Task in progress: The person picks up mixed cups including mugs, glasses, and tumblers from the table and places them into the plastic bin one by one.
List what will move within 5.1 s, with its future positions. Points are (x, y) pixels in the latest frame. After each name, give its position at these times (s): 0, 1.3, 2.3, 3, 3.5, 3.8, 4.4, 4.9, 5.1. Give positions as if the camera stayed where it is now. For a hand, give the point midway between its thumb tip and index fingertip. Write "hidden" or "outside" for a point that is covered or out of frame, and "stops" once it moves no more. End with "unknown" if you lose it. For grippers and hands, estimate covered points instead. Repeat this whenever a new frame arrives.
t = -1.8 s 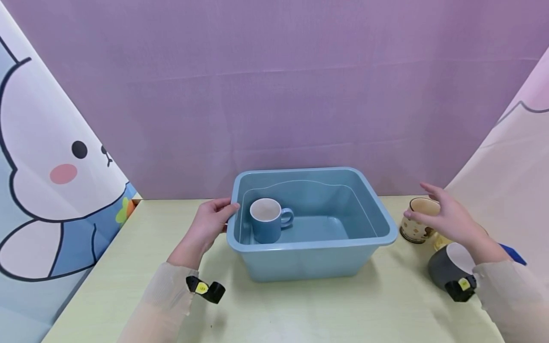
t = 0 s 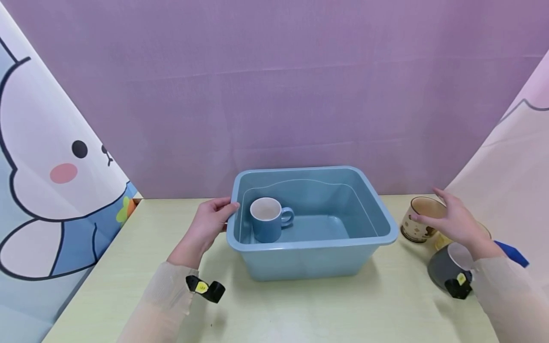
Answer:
right hand: (424, 200) (423, 207) (428, 211) (428, 209) (428, 209) (426, 208) (426, 204) stops

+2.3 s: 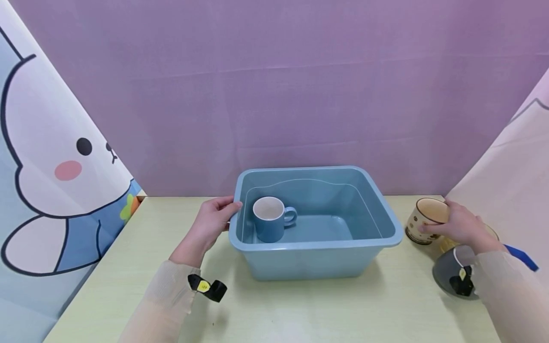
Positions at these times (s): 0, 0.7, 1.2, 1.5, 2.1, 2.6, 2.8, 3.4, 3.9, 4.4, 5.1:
cream patterned mug with brown rim: (426, 221) (425, 221) (425, 223) (425, 219) (426, 214) (425, 213) (425, 212) (425, 209) (424, 207) (424, 205) (421, 201)
right hand: (434, 212) (434, 211) (434, 210) (431, 210) (432, 205) (431, 203) (430, 202) (428, 199) (428, 196) (427, 193) (425, 188)

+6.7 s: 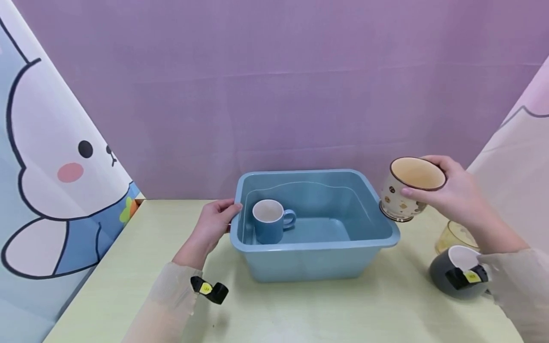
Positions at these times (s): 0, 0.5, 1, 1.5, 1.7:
cream patterned mug with brown rim: (410, 189) (394, 189) (376, 193) (370, 192) (367, 191)
right hand: (411, 176) (393, 178) (374, 182) (366, 181) (364, 179)

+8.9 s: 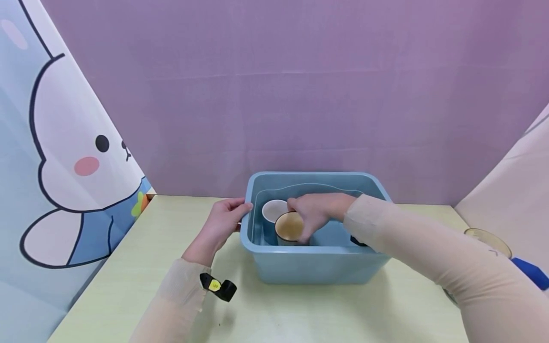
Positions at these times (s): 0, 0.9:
right hand: (292, 231) (281, 234)

